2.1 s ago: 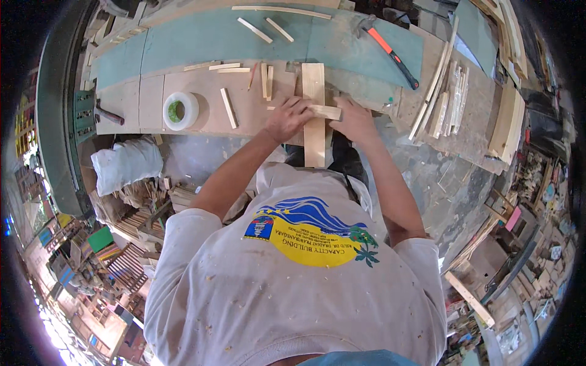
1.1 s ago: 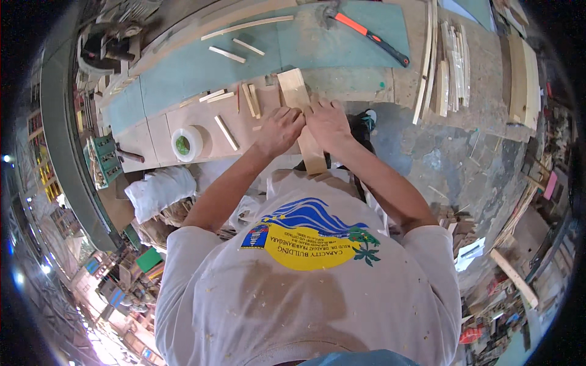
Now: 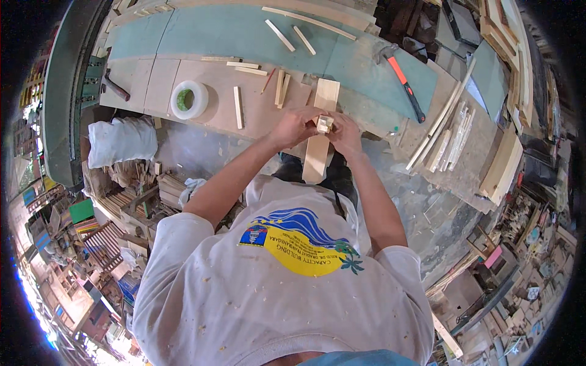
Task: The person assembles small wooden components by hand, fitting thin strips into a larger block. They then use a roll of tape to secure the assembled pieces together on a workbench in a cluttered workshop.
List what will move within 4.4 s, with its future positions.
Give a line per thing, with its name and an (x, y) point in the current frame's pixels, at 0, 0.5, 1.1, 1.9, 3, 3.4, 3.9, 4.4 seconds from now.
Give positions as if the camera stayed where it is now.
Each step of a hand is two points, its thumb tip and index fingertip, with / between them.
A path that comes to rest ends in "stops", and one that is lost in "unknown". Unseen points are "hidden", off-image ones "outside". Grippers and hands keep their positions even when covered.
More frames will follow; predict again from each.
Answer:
bundle of thin wooden strips: (324, 124) (325, 126) (301, 104) (310, 128) (274, 134) stops
roll of clear tape with green core: (190, 100) (190, 100) (190, 100) (190, 100) (202, 86) (295, 103) (366, 144) (360, 204)
left hand: (317, 133)/(326, 114) (319, 134)/(326, 115) (310, 120)/(312, 117) (300, 150)/(299, 150) (211, 106)/(207, 95) (270, 118)/(284, 85) (328, 143)/(343, 115) (354, 189)/(355, 184)
right hand: (326, 133)/(327, 113) (323, 133)/(326, 115) (317, 134)/(324, 119) (336, 141)/(338, 130) (285, 139)/(296, 108) (286, 143)/(301, 115) (340, 168)/(363, 150) (359, 203)/(371, 180)

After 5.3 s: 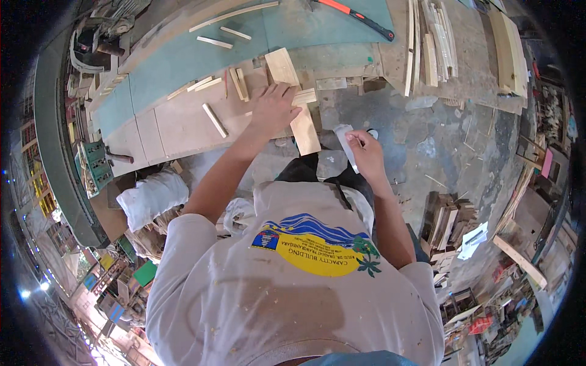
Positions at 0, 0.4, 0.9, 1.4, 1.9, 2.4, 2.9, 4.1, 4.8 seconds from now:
bundle of thin wooden strips: (287, 101) (290, 101) (302, 99) (304, 97) (307, 97) (304, 98) (303, 96) (352, 149) (437, 204)
roll of clear tape with green core: (349, 146) (345, 140) (336, 124) (335, 125) (336, 120) (335, 115) (333, 110) (368, 140) (401, 170)
left hand: (298, 110)/(294, 87) (305, 107)/(303, 89) (318, 103)/(324, 84) (314, 104)/(333, 89) (313, 104)/(328, 85) (315, 103)/(328, 86) (320, 107)/(319, 86) (349, 130)/(344, 109) (386, 159)/(390, 134)
right hand: (350, 137)/(349, 136) (344, 130)/(344, 130) (336, 103)/(336, 106) (334, 101)/(333, 103) (332, 104)/(337, 99) (330, 103)/(347, 92) (337, 103)/(332, 86) (367, 118)/(376, 113) (430, 135)/(411, 128)

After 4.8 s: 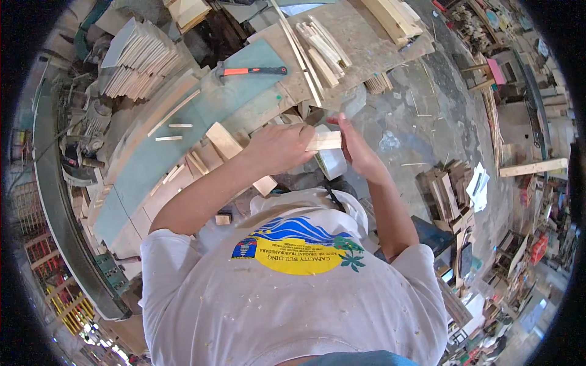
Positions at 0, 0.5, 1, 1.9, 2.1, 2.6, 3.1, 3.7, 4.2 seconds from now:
bundle of thin wooden strips: (304, 143) (310, 148) (298, 133) (301, 95) (298, 83) (290, 100) (295, 90) (299, 98) (284, 88)
roll of clear tape with green core: (331, 159) (333, 117) (331, 105) (321, 125) (313, 110) (315, 153) (317, 123) (321, 132) (311, 138)
left hand: (311, 157)/(303, 138) (315, 161)/(310, 143) (307, 143)/(302, 130) (305, 107)/(301, 86) (303, 100)/(302, 77) (292, 107)/(289, 91) (293, 100)/(286, 80) (294, 103)/(286, 90) (279, 106)/(268, 84)
right hand: (337, 119)/(324, 125) (334, 104)/(333, 93) (333, 71)/(325, 74) (350, 131)/(351, 110) (351, 110)/(357, 77) (340, 120)/(340, 92) (347, 109)/(346, 83) (347, 115)/(345, 90) (303, 122)/(311, 92)

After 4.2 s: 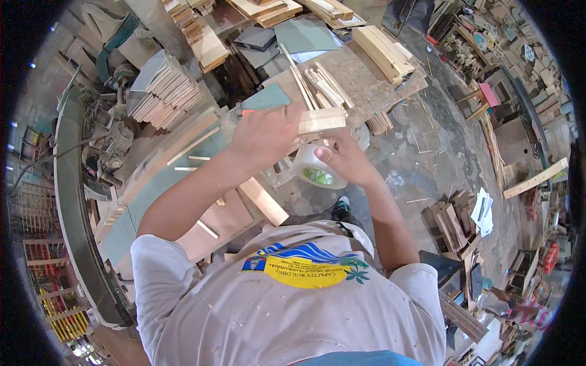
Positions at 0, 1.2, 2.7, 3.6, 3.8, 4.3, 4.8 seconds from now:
bundle of thin wooden strips: (298, 123) (312, 178) (288, 160) (299, 156) (288, 156) (297, 167) (286, 156)
roll of clear tape with green core: (320, 167) (349, 173) (321, 176) (331, 165) (319, 164) (315, 161) (310, 166)
left hand: (293, 137)/(286, 119) (314, 197)/(315, 200) (293, 169)/(282, 164) (304, 173)/(294, 164) (293, 163)/(280, 158) (302, 178)/(299, 187) (291, 169)/(277, 163)
right hand: (314, 151)/(320, 128) (335, 177)/(328, 168) (310, 163)/(309, 148) (309, 152)/(310, 145) (299, 154)/(302, 140) (307, 162)/(295, 145) (289, 160)/(297, 141)

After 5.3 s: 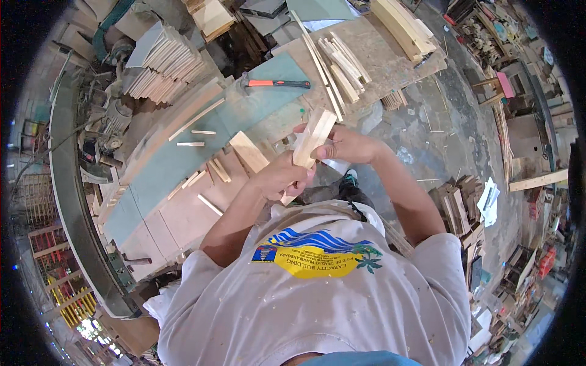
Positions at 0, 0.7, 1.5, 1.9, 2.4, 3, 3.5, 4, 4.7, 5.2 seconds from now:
bundle of thin wooden strips: (308, 152) (292, 135) (293, 119) (307, 137) (305, 134) (302, 140) (288, 134) (302, 145) (286, 159) (298, 148)
roll of clear tape with green core: (331, 157) (324, 145) (327, 141) (331, 147) (334, 147) (328, 149) (321, 146) (324, 150) (320, 167) (324, 162)
left hand: (312, 173)/(311, 172) (303, 148)/(292, 141) (300, 135)/(285, 127) (320, 151)/(313, 154) (310, 149)/(296, 139) (309, 154)/(308, 155) (296, 147)/(285, 143) (301, 168)/(309, 173) (308, 114)/(301, 114) (316, 105)/(304, 91)
right hand: (315, 154)/(299, 133) (306, 142)/(303, 116) (300, 130)/(300, 114) (317, 145)/(306, 121) (306, 139)/(306, 125) (307, 147)/(299, 130) (297, 142)/(302, 120) (305, 154)/(294, 136) (298, 167)/(295, 150) (299, 155)/(297, 146)

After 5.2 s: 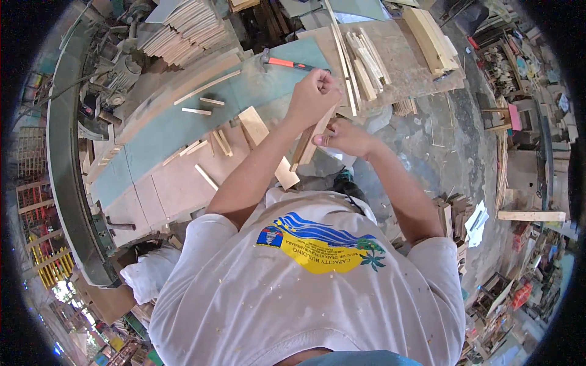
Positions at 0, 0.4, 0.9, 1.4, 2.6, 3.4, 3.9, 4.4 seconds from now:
bundle of thin wooden strips: (314, 133) (303, 130) (316, 127) (310, 129) (313, 135) (311, 135) (314, 130) (326, 125)
left hand: (341, 94)/(331, 78) (329, 91)/(323, 86) (341, 95)/(335, 81) (328, 96)/(326, 89) (335, 99)/(336, 99) (332, 96)/(336, 94) (336, 100)/(322, 84) (346, 107)/(339, 94)
right hand: (314, 140)/(312, 131) (310, 142)/(314, 128) (315, 140)/(314, 129) (314, 149)/(315, 128) (313, 155)/(313, 137) (314, 157)/(312, 140) (315, 154)/(314, 133) (317, 148)/(314, 141)

